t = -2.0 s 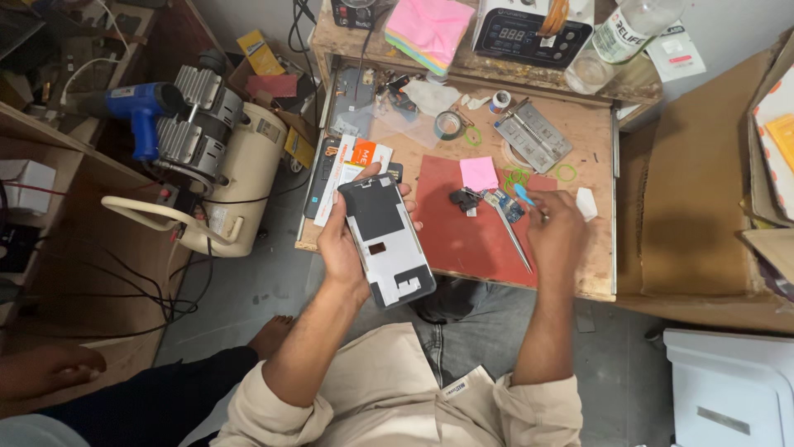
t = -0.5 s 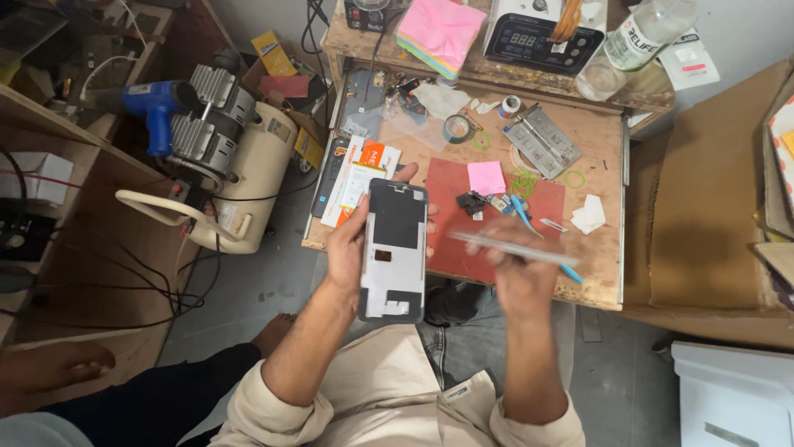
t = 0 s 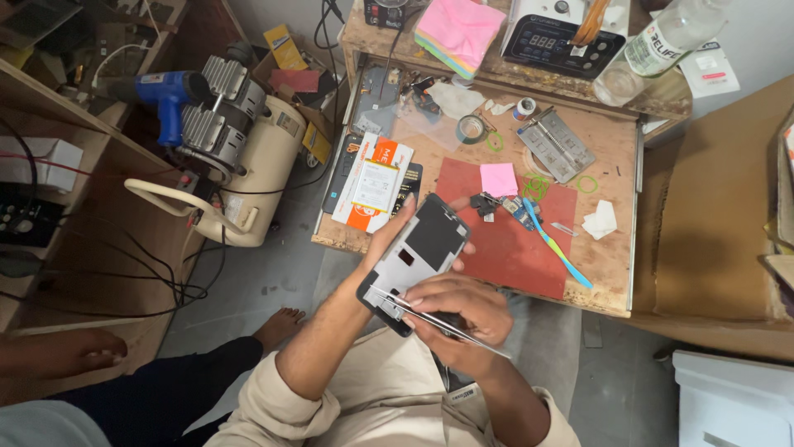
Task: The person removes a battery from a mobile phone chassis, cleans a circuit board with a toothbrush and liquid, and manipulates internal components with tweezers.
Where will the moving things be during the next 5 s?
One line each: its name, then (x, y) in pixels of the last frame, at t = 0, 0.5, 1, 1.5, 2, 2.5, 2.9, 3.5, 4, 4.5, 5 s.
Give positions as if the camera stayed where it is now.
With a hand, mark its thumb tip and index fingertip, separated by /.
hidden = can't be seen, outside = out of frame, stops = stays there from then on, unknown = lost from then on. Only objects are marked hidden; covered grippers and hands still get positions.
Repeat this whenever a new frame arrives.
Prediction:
black phone chassis: (413, 263) (419, 266) (420, 267) (427, 274) (420, 253) (421, 263) (422, 275) (423, 274) (422, 250) (394, 219) (365, 206)
blue and green toothbrush: (555, 246) (555, 246) (555, 246) (555, 246) (555, 246) (542, 233) (449, 281) (461, 272) (532, 227) (477, 248) (492, 234)
metal tweezers: (444, 325) (435, 322) (436, 321) (463, 307) (508, 224) (485, 222) stops
left hand: (407, 195)/(466, 204) (422, 204)/(476, 210) (420, 207)/(471, 212) (428, 212)/(480, 215) (395, 196)/(440, 189) (404, 200)/(461, 206) (428, 219)/(458, 228) (428, 220)/(460, 242) (408, 199)/(400, 190) (359, 186)/(346, 180) (325, 179)/(306, 171)
right hand: (407, 315)/(419, 304) (404, 317)/(411, 306) (406, 322)/(410, 310) (422, 300)/(428, 291) (493, 251)/(506, 252) (545, 238)/(547, 231) (443, 287)/(434, 290) (461, 273)/(448, 271) (528, 229)/(523, 216) (470, 248)/(456, 236) (474, 243)/(470, 223)

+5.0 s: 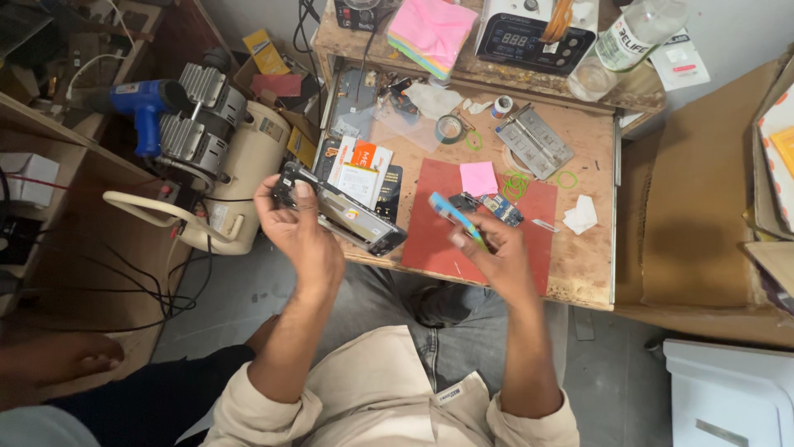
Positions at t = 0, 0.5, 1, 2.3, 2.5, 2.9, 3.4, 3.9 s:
black phone chassis: (341, 210) (359, 219) (351, 176) (354, 183) (359, 190) stops
blue and green toothbrush: (471, 231) (416, 254) (473, 224) (537, 222) stops
white battery with yellow edges: (357, 184) (357, 184) hidden (464, 211) (466, 216) (472, 232) (469, 241) (461, 236)
left hand: (301, 185)/(283, 178) (385, 245)/(338, 203) (366, 201)/(322, 157) (368, 208)/(322, 163) (413, 212)/(401, 189) (443, 247)/(443, 233) (439, 248)/(437, 238) (432, 241)/(430, 232)
right hand: (458, 240)/(453, 220) (394, 272)/(390, 257) (453, 228)/(458, 208) (469, 209)/(465, 200) (465, 220)/(463, 212) (476, 230)/(488, 216) (494, 228)/(488, 225) (469, 241)/(463, 230)

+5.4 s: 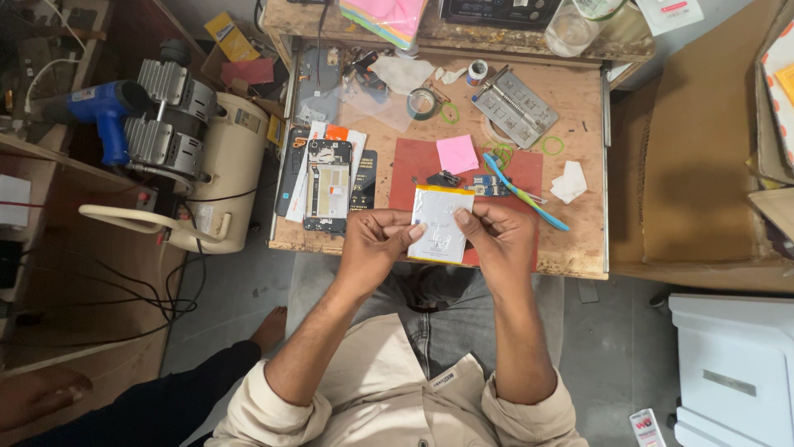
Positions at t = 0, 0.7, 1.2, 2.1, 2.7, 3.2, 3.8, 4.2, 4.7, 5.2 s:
black phone chassis: (328, 185) (328, 185) (328, 185) (328, 187) (377, 189) (428, 199) (418, 218) (419, 225) (327, 183) (333, 174)
white battery with yellow edges: (440, 225) (451, 189) (422, 216) (444, 200) (434, 206) (432, 216) (422, 234) (422, 243) (331, 195) (332, 178)
left hand: (421, 227)/(426, 222) (416, 223)/(424, 193) (399, 215)/(393, 212) (335, 182)/(306, 160) (374, 190)/(358, 173) (412, 214)/(405, 180) (419, 229)/(409, 197) (420, 238)/(411, 205) (332, 190)/(316, 157) (341, 178)/(310, 150)
right hand: (460, 214)/(457, 207) (452, 205)/(442, 190) (430, 225)/(422, 218) (457, 198)/(457, 192) (445, 204)/(459, 174) (443, 212)/(457, 181) (438, 224)/(459, 186) (452, 227)/(452, 206) (457, 206)/(467, 172) (430, 211)/(428, 189)

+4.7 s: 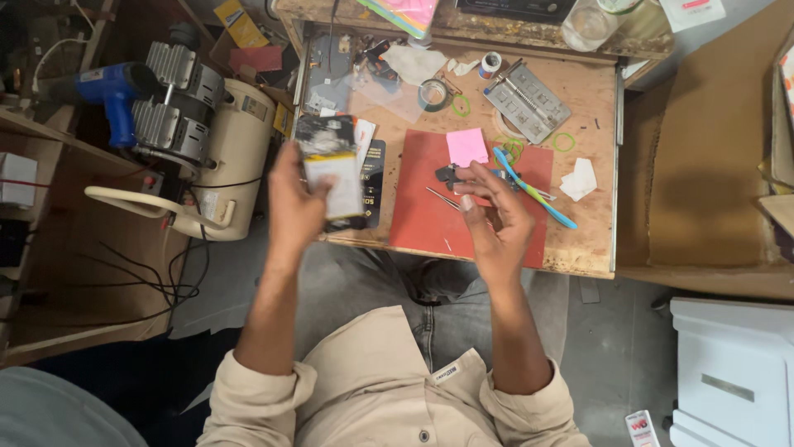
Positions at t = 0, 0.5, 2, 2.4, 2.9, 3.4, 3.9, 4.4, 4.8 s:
metal tweezers: (447, 200) (447, 200) (456, 209) (408, 159) (431, 178) (461, 233) (531, 233) (519, 232) (519, 230)
white battery with yellow edges: (335, 185) (336, 167) (326, 178) stops
small blue circuit board: (501, 179) (501, 179) (493, 183) (492, 189) (466, 207) (464, 213) (462, 219) (461, 212) (459, 211)
left hand: (337, 180)/(321, 146) (345, 169)/(314, 139) (432, 207)/(435, 198) (392, 163)/(390, 162) (410, 177)/(410, 177) (467, 236)/(464, 216) (449, 230)/(445, 216) (451, 232)/(448, 224) (451, 232)/(445, 225)
right hand: (463, 199)/(474, 165) (435, 204)/(433, 181) (487, 196)/(498, 169) (484, 201)/(497, 180) (464, 219)/(477, 195) (470, 227)/(468, 211) (503, 231)/(501, 224) (492, 238)/(494, 232) (495, 235)/(497, 230)

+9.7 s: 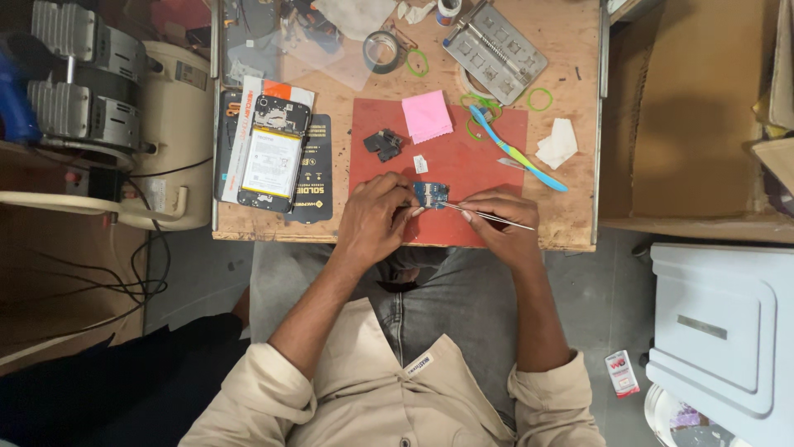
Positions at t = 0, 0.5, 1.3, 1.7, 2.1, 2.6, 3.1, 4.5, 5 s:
metal tweezers: (488, 216) (488, 215) (487, 217) (487, 217) (488, 215) (508, 195) (496, 215) (488, 216) (523, 202)
left hand: (418, 211)/(410, 205) (417, 220)/(415, 214) (419, 220)/(416, 215) (418, 220)/(415, 215) (418, 220)/(414, 217) stops
right hand: (465, 211)/(464, 204) (463, 210)/(463, 203) (464, 212)/(463, 203) (464, 213)/(463, 203) (465, 213)/(463, 204) (490, 185)/(492, 175) (472, 209)/(475, 201) (465, 212)/(464, 203) (501, 199)/(497, 203)

